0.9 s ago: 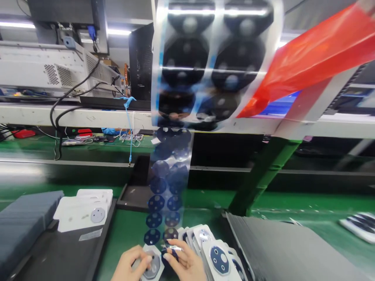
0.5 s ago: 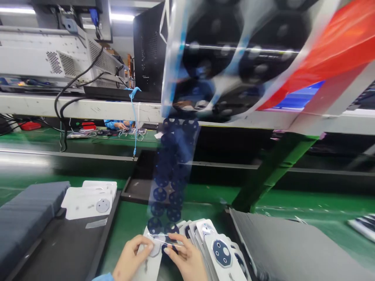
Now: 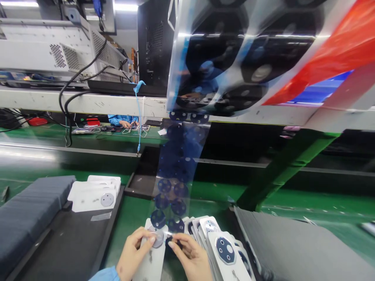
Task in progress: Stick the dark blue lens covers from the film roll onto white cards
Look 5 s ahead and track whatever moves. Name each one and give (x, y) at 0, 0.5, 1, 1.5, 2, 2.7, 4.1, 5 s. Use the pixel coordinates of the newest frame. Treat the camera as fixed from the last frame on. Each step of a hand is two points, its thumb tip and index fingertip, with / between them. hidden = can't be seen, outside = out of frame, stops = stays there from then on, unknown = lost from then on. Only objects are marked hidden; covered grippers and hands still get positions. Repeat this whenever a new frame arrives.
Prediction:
white card with round camera opening: (150, 254) (148, 264) (148, 262) (146, 258) (125, 219) (162, 268) (167, 275) (167, 276)
dark blue round lens cover: (172, 242) (171, 244) (169, 243) (167, 251) (174, 257) (173, 249) (169, 248) (169, 248)
left hand: (155, 237)/(156, 242) (153, 231)/(156, 240) (151, 229)/(154, 239) (150, 230)/(152, 236) (122, 219)/(120, 212) (158, 244)/(156, 230) (163, 251)/(162, 236) (163, 250)/(162, 237)
right hand: (171, 242)/(171, 236) (172, 243)/(171, 239) (174, 242)/(169, 233) (168, 249)/(167, 251) (173, 257)/(180, 246) (172, 244)/(176, 241) (168, 245)/(175, 235) (169, 244)/(175, 235)

